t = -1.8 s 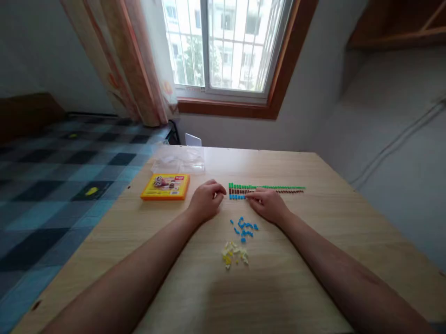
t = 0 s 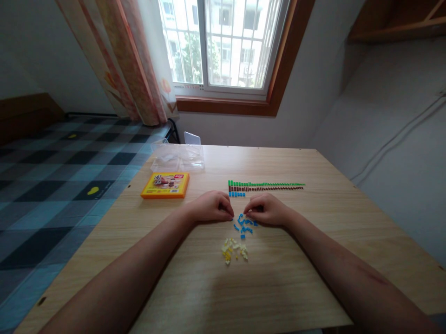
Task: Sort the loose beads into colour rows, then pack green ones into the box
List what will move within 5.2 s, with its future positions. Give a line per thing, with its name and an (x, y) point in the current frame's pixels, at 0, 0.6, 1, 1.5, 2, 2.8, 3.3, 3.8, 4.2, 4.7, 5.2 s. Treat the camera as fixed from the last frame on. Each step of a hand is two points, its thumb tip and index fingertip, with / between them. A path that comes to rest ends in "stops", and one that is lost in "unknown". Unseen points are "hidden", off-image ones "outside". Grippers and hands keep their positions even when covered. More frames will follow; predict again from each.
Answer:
small blue bead: (242, 237) (242, 237) (242, 237) (242, 237) (242, 237) (242, 237) (243, 236) (246, 222) (255, 203) stops
right hand: (247, 215)/(246, 217) (248, 216)/(246, 217) (248, 215)/(245, 217) (247, 216)/(243, 218) (247, 214)/(245, 214) (247, 242)/(244, 242) (250, 237)/(245, 240) (249, 224)/(246, 226) (258, 204)/(256, 206) (255, 204)/(252, 206) (258, 200)/(255, 203)

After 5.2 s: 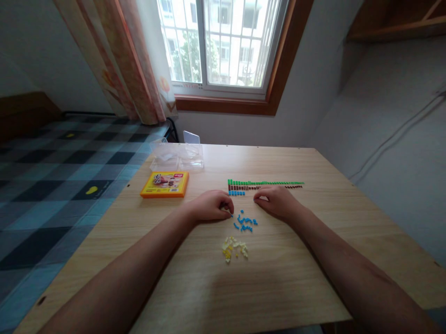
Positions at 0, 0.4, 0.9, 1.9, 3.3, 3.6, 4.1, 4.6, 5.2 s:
small blue bead: (254, 199) (247, 194) stops
small blue bead: hidden (250, 220) (250, 220) (250, 220) (251, 218) (252, 217) (254, 213) (256, 206) (256, 202)
right hand: (258, 199)/(255, 201) (250, 195)/(246, 197) (249, 194)/(247, 195) (249, 194)/(246, 195) (254, 215)/(250, 220) (257, 216)/(253, 221) (259, 212)/(254, 216) (259, 206)/(261, 209) (263, 201)/(258, 204)

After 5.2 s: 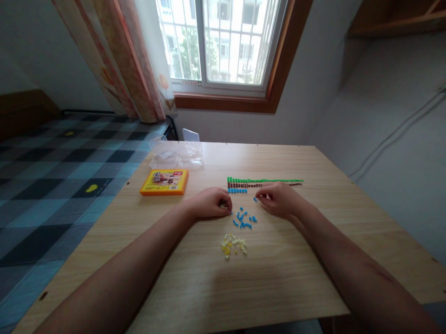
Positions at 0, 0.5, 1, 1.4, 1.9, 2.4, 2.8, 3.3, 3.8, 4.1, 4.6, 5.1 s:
small blue bead: (255, 199) (252, 194) (249, 191) stops
small blue bead: hidden hidden hidden hidden hidden hidden hidden (241, 217) (241, 217) (242, 218) (246, 208) (248, 206)
right hand: (262, 199)/(257, 201) (256, 196)/(252, 199) (252, 193)/(248, 193) (252, 192)/(248, 192) (253, 193)/(247, 192) (254, 199)/(249, 200) (252, 206)/(248, 207) (250, 208)/(243, 208) (247, 212)/(242, 213) (245, 219)/(241, 221) (248, 208)/(244, 211) (250, 206)/(245, 207)

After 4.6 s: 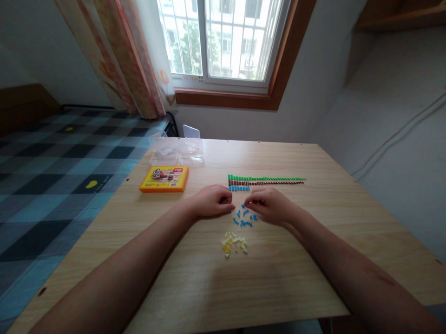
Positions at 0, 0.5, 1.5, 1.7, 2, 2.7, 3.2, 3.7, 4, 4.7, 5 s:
small blue bead: (247, 206) (248, 204) (249, 205) (249, 205) (249, 204) (251, 204) (251, 204) (251, 204) (251, 204) (250, 201) (257, 190)
small blue bead: (242, 206) (242, 206) (242, 206) (242, 206) (242, 206) (252, 198) (251, 190) stops
right hand: (249, 206)/(245, 209) (251, 204)/(246, 205) (255, 209)/(255, 211) (255, 204)/(253, 205) (253, 204)/(250, 205) (255, 199)/(251, 200) (255, 191)/(250, 190) (254, 190)/(250, 190) (254, 190)/(250, 191) (254, 203)/(249, 206) (259, 190)/(255, 190)

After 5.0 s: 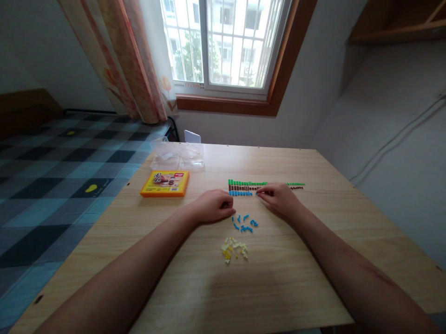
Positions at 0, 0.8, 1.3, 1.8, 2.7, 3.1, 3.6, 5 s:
left hand: (234, 212)/(227, 213) (234, 212)/(227, 213) (234, 212)/(226, 213) (233, 213)/(225, 213) (235, 207)/(227, 211) (238, 216)/(228, 213) (235, 219)/(237, 220) (232, 216)/(236, 217)
right hand: (260, 195)/(255, 195) (256, 194)/(253, 193) (256, 194)/(253, 193) (251, 206)/(246, 207) (250, 215)/(247, 218) (249, 210)/(245, 210) (248, 218)/(244, 221) (246, 218)/(241, 220)

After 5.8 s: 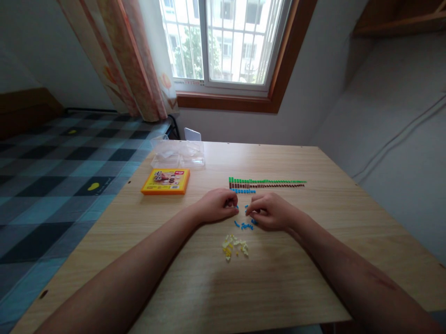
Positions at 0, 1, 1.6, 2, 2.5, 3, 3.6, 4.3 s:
left hand: (235, 211)/(233, 209) (238, 222)/(229, 213) (240, 208)/(226, 210) (239, 208)/(225, 209) (236, 198)/(226, 206) (237, 198)/(226, 207) (237, 200)/(227, 208) (236, 206)/(224, 208)
right hand: (255, 216)/(247, 219) (249, 206)/(248, 210) (252, 197)/(260, 209) (250, 201)/(257, 206) (260, 226)/(262, 224) (261, 223)/(258, 223) (267, 221)/(262, 223) (255, 206)/(251, 207)

